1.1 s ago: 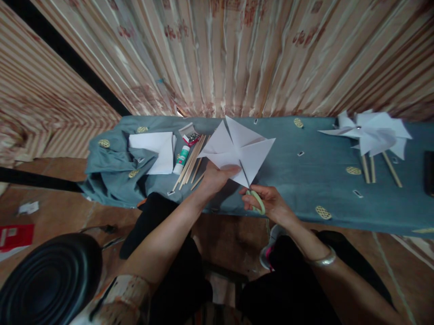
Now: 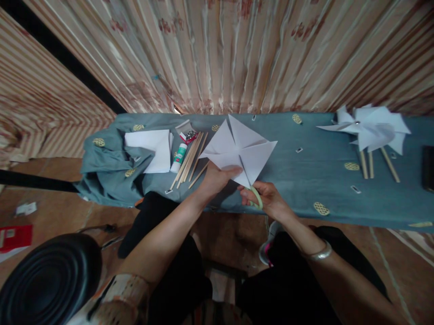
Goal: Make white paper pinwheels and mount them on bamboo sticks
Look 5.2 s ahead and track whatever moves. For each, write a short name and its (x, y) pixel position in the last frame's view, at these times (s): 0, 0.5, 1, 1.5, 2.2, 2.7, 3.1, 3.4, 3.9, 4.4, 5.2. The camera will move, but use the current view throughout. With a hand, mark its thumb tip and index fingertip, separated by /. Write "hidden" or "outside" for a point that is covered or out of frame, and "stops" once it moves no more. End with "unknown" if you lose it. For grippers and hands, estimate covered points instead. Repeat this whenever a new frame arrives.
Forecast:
white paper square with diagonal cuts: (239, 150) (234, 150) (243, 165) (247, 176) stops
green-handled scissors: (250, 186) (248, 190) (294, 173) (294, 162) (299, 158) stops
green and white glue stick: (180, 157) (180, 157) (180, 157) (180, 157) (180, 157) (180, 157) (180, 157) (180, 157) (180, 157) (180, 157) (212, 144)
white glue stick cap: (175, 168) (175, 168) (175, 168) (175, 168) (175, 168) (175, 168) (175, 168) (175, 168) (175, 168) (175, 168) (200, 157)
left hand: (242, 169)/(235, 166) (240, 167)/(232, 155) (247, 180)/(240, 164) (217, 175)/(212, 158) (239, 196)/(242, 181) (239, 197)/(242, 181) (240, 197)/(241, 181) (239, 197)/(242, 181) (242, 200)/(245, 182) (246, 196)/(252, 186) (234, 186)/(239, 179)
right hand: (237, 193)/(240, 196) (237, 200)/(239, 199) (289, 181)/(303, 168) (293, 167)/(301, 161) (298, 163)/(300, 159) (253, 171)/(257, 155) (270, 170)/(273, 155) (283, 170)/(282, 154) (252, 156)/(247, 148) (195, 160)/(189, 156) (202, 151)/(202, 146)

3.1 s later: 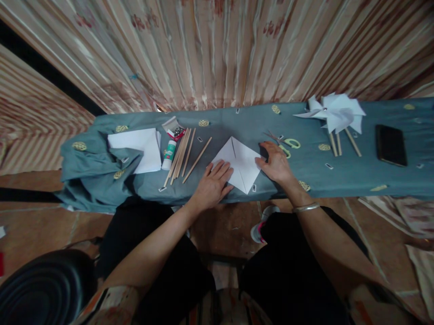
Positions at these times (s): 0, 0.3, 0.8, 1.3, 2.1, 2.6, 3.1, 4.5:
green and white glue stick: (169, 154) (169, 154) (169, 154) (169, 154) (200, 137) (231, 162) (254, 142) (251, 152)
white glue stick cap: (166, 165) (166, 165) (166, 165) (166, 165) (191, 150) (220, 160) (214, 149) (195, 150)
left hand: (232, 186)/(232, 171) (231, 186)/(233, 171) (234, 189)/(235, 171) (237, 184)/(242, 175) (225, 176)/(230, 169) (225, 156)/(225, 150) (217, 150)/(215, 145) (241, 171)/(234, 152)
right hand: (257, 158)/(258, 144) (268, 157)/(266, 143) (239, 145)/(234, 140) (186, 154)/(179, 152) (191, 143)/(191, 140) (229, 163)/(228, 161) (249, 138)/(249, 142) (253, 144)/(246, 153)

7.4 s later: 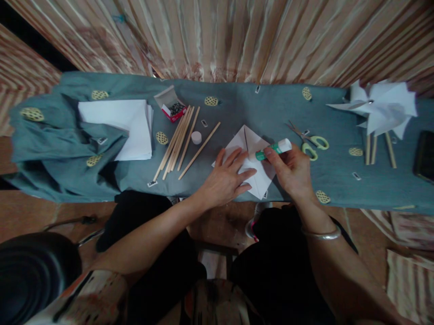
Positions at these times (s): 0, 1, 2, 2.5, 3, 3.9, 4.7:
green and white glue stick: (271, 151) (264, 152) (268, 169) (267, 167) (264, 166) (261, 157) (266, 150)
right hand: (266, 151)/(264, 148) (251, 161)/(252, 154) (258, 172)/(251, 163) (256, 173)/(253, 162) (254, 172)/(250, 161) (252, 165)/(250, 156) (252, 159)/(254, 153)

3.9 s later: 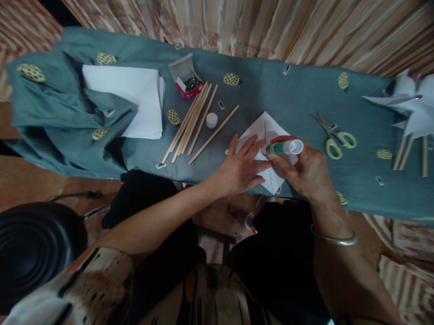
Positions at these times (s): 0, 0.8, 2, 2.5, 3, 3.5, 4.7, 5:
green and white glue stick: (282, 148) (288, 141) (291, 145) (288, 147) (284, 147) (315, 133) (303, 128) (294, 133)
white glue stick cap: (212, 120) (212, 120) (212, 120) (212, 120) (212, 120) (212, 120) (223, 119) (227, 119)
left hand: (263, 180)/(271, 166) (262, 181)/(270, 166) (262, 181)/(270, 166) (262, 181)/(270, 165) (262, 181)/(270, 166) (262, 180)/(271, 165) (212, 126)/(221, 119) (230, 122)/(229, 110)
right hand: (270, 155)/(269, 146) (271, 150)/(272, 143) (274, 155)/(275, 147) (272, 157)/(272, 149) (269, 156)/(270, 146) (285, 142)/(288, 133) (300, 126)/(290, 125) (287, 137)/(286, 132)

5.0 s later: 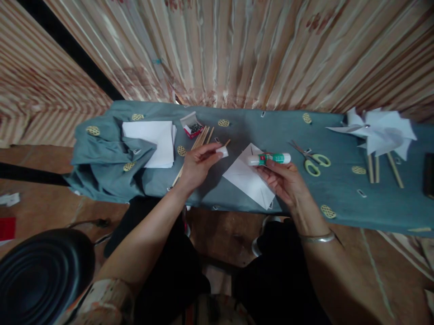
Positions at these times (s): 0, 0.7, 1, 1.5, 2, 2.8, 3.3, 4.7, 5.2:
green and white glue stick: (270, 159) (262, 161) (261, 162) (257, 164) (233, 153) (216, 148) stops
white glue stick cap: (222, 152) (235, 164) (235, 163) (234, 167) (217, 159) (207, 157) (209, 158) stops
left hand: (224, 154)/(223, 146) (239, 170)/(236, 158) (238, 168)/(236, 158) (239, 174)/(238, 162) (225, 162)/(222, 155) (211, 158)/(205, 157) (214, 161)/(211, 149) (254, 183)/(256, 179) (254, 182)/(255, 184)
right hand: (265, 162)/(266, 158) (261, 164)/(261, 160) (259, 164)/(259, 160) (255, 167)/(255, 162) (253, 167)/(251, 159) (276, 166)/(270, 162) (284, 166)/(280, 162) (262, 181)/(260, 183) (262, 182)/(259, 182)

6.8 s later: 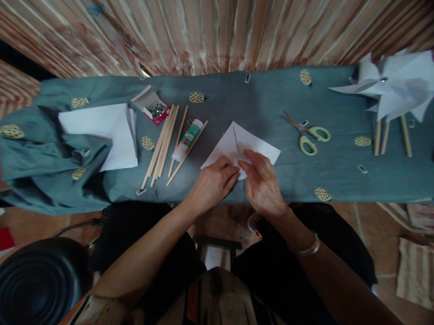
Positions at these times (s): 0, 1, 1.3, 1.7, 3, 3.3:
white paper square with diagonal cuts: (239, 155) (236, 159) (238, 168) stops
left hand: (237, 174)/(239, 174) (225, 173)/(228, 168) (231, 184)/(237, 174) (244, 197)/(242, 193) (242, 203)/(246, 195) (241, 203)/(246, 196)
right hand: (247, 173)/(234, 163) (271, 153)/(268, 141) (269, 170)/(267, 160) (273, 173)/(265, 164) (247, 175)/(248, 176) (248, 174)/(248, 176)

